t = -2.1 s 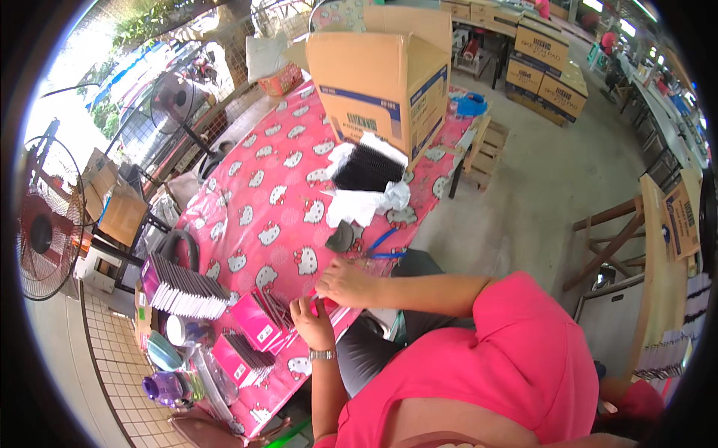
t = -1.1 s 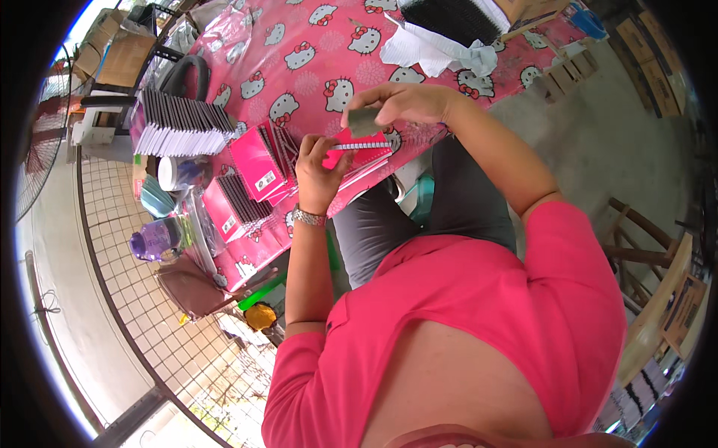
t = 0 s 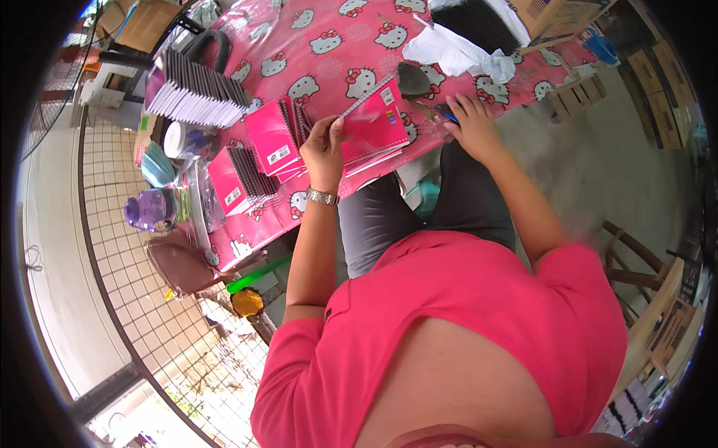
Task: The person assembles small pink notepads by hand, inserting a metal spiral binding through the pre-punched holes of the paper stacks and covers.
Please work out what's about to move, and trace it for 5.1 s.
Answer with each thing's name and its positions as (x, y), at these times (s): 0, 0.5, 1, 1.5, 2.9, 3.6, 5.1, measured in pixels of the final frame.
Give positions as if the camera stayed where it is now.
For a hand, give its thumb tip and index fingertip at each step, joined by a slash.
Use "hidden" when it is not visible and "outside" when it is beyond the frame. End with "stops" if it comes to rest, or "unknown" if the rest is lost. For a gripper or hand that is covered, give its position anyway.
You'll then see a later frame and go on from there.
dark gray rubber pad: (412, 78) (412, 78) (412, 78) (412, 78) (412, 78) (412, 78) (397, 112)
blue-handled pliers: (440, 113) (370, 143) (368, 137) (458, 99) (467, 103) stops
small pink notepad: (370, 116) (374, 110) (371, 104) (262, 130) (268, 133) stops
small pink notepad: hidden hidden hidden (368, 131) (353, 128) (359, 132) (369, 139)
black metal spiral coil: hidden hidden hidden hidden (397, 116) (392, 125) (413, 129)
left hand: (342, 122)/(338, 118) (346, 123)/(341, 115) (344, 127)/(338, 116) (254, 151)/(242, 145) (384, 117)/(370, 119) (372, 129)/(369, 120) (373, 138)/(361, 128)
right hand: (445, 120)/(450, 96) (370, 152)/(369, 123) (366, 151)/(366, 129) (449, 100)/(455, 85) (401, 119)/(392, 109) (386, 131)/(383, 120) (407, 125)/(383, 115)

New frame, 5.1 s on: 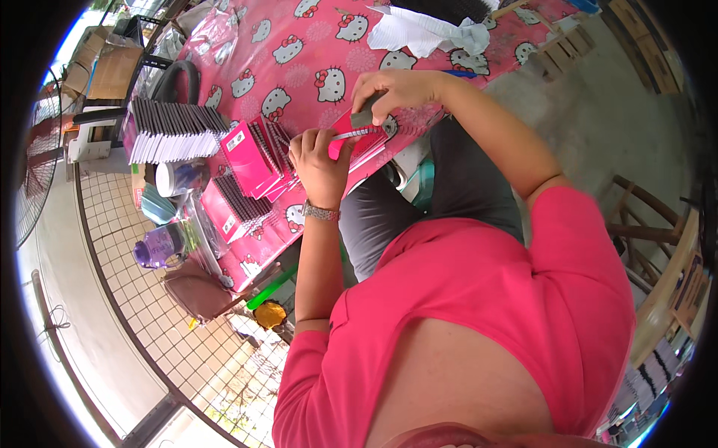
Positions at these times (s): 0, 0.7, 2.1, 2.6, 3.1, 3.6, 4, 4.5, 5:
dark gray rubber pad: (365, 112) (350, 116) (373, 64) stops
blue-handled pliers: (458, 74) (458, 74) (428, 100) (349, 154) (347, 176) (337, 172) (332, 171) (399, 101) (408, 103)
small pink notepad: (348, 141) (345, 141) (343, 117) (342, 116) (350, 123) (350, 122) (345, 119) (248, 151) (246, 158)
black metal spiral coil: (388, 124) (379, 121) (332, 98) (327, 111) (337, 114) (335, 116) (332, 114) (244, 135) hidden
left hand: (351, 140)/(335, 133) (332, 144)/(319, 135) (318, 128)/(305, 122) (318, 146)/(311, 135) (326, 148)/(318, 146) (320, 142)/(313, 137) (319, 149)/(315, 140) (212, 145)/(218, 135) (239, 131)/(224, 145)
right hand: (380, 122)/(355, 116) (364, 125)/(335, 127) (425, 108)/(424, 81) (370, 166)/(354, 131) (371, 185)/(351, 152) (362, 177)/(340, 147) (356, 173)/(336, 150) (405, 108)/(402, 85) (262, 145)/(278, 147)

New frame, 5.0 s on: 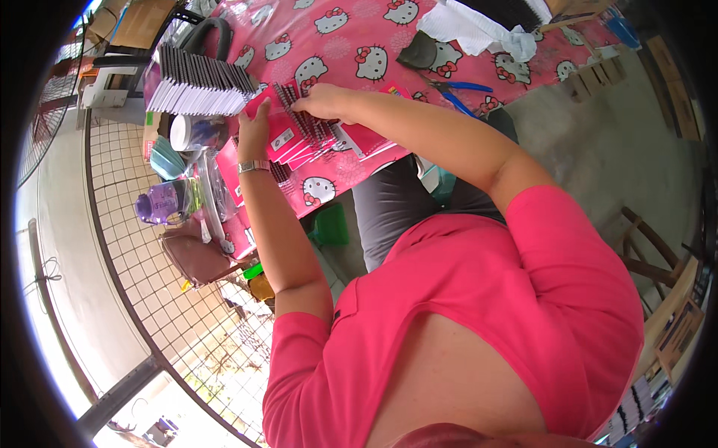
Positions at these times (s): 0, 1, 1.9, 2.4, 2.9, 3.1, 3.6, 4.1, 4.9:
stack of pink spiral notepads: (280, 121) (277, 97) (385, 83) (382, 90) (214, 162) (207, 185) (221, 170) (232, 179) (232, 179)
stack of pink spiral notepads: hidden (289, 130) (289, 130) (289, 130) (289, 130) (289, 130) (289, 130) (293, 128) (316, 62)
left hand: (268, 95)/(248, 107) (275, 83)/(248, 88) (411, 99)/(334, 66) (413, 120)/(347, 83) (203, 137)/(216, 125) (191, 163)/(202, 161) (210, 149)/(224, 151) (254, 121)/(239, 114) (329, 92)/(301, 65)
right hand: (291, 111)/(306, 117) (278, 101)/(293, 97) (393, 120)/(401, 27) (410, 123)/(393, 55) (227, 156)/(235, 116) (201, 185)/(228, 158) (212, 148)/(241, 148) (281, 92)/(297, 89) (335, 93)/(330, 32)

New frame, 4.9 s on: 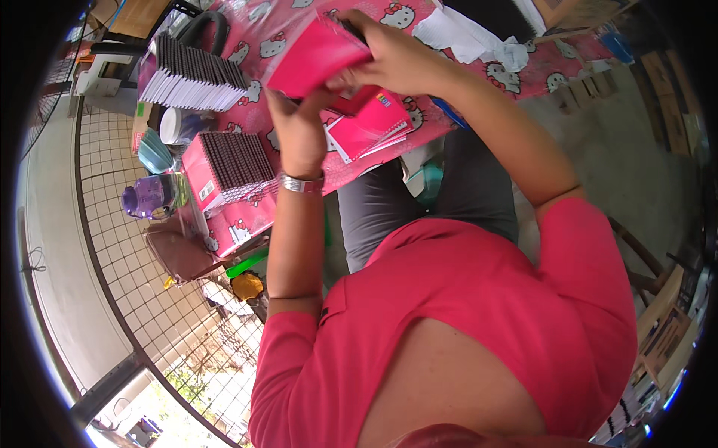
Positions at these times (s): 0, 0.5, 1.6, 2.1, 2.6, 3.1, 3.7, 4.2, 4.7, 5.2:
stack of pink spiral notepads: (319, 58) (371, 89) (178, 186) (186, 181) (199, 164) stops
small pink notepad: (368, 124) (368, 124) (368, 124) (368, 124) (368, 124) (368, 124) (356, 120) (348, 125) (352, 118) (356, 124)
left hand: (326, 90)/(301, 60) (371, 111)/(342, 80) (182, 167)/(186, 160) (182, 169)/(187, 163) (358, 145)/(354, 124) (361, 142)/(371, 125) (391, 105)/(374, 105) (383, 122)/(374, 112) (382, 116)/(380, 104) (386, 124)/(381, 110)
right hand: (332, 91)/(332, 30) (385, 114)/(373, 59) (193, 175)/(212, 136) (186, 166)/(208, 159) (473, 12)/(481, 9) (466, 15)/(468, 7) outside (408, 112)/(397, 102) (415, 110)/(407, 108) (402, 115)/(396, 99)

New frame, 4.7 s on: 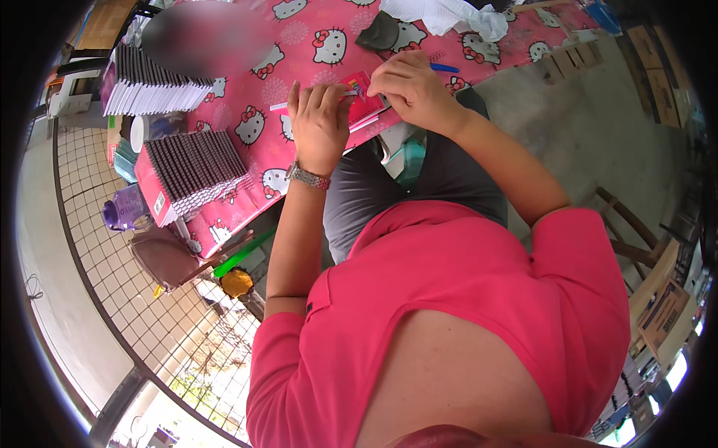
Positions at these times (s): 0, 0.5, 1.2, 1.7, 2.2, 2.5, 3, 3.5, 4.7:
dark gray rubber pad: (378, 31) (378, 31) (364, 79) (355, 77) (341, 72) (335, 69) (371, 32) (386, 34) (386, 34)
blue-handled pliers: (440, 69) (440, 69) (440, 69) (440, 69) (440, 69) (440, 69) (440, 69) (356, 115) (452, 65)
small pink notepad: (317, 104) (322, 109) (339, 104) (336, 107) (342, 105) (340, 105) (338, 88) (329, 85) (261, 98)
black metal spiral coil: (377, 97) (373, 99) (386, 94) (387, 92) (358, 94) (358, 95) (331, 73) (319, 70) hidden
left hand: (348, 98)/(345, 86) (353, 106)/(345, 93) (350, 105)/(335, 91) (317, 109)/(308, 95) (322, 102)/(317, 87) (324, 100)/(316, 85) (308, 94)/(303, 88) (305, 97)/(298, 90) (354, 125)/(352, 109)
right hand: (383, 89)/(373, 87) (367, 96)/(360, 79) (371, 86)/(348, 81) (375, 86)/(330, 81) (351, 92)/(324, 82) (347, 81)/(322, 75) (368, 51)/(364, 19) (365, 132)/(360, 88) outside

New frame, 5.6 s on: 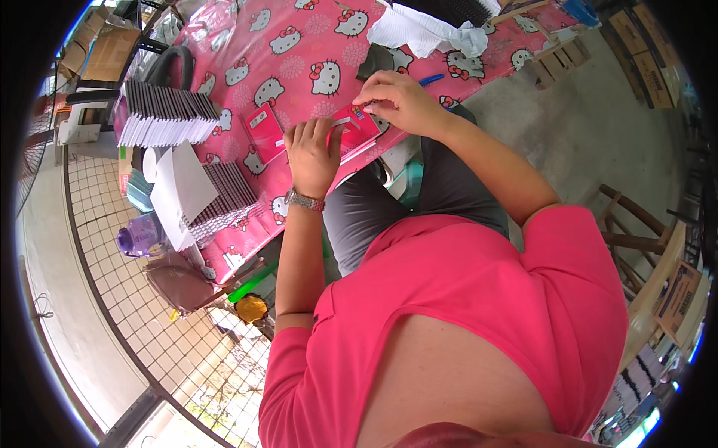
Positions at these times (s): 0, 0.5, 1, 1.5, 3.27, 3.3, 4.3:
dark gray rubber pad: (376, 60) (376, 60) (376, 66) (359, 110) (374, 62) stops
blue-handled pliers: (426, 84) (426, 84) (426, 84) (426, 84) (355, 134) (346, 137) (432, 94)
small pink notepad: (323, 130) (322, 133) (324, 129) (337, 135) (330, 109) (331, 106) (265, 110)
black metal spiral coil: (374, 109) (364, 116) (368, 120) (377, 125) (317, 97) (317, 96) hidden
left hand: (339, 126)/(332, 120) (349, 126)/(343, 113) (350, 127)/(345, 114) (347, 133)/(335, 123) (308, 123)/(302, 116) (309, 123)/(304, 116) (300, 89)/(289, 75)
right hand: (368, 109)/(357, 102) (367, 120)/(360, 107) (372, 78)/(368, 60) (376, 118)/(349, 115) (361, 146)/(354, 114) (350, 150)/(341, 118) outside

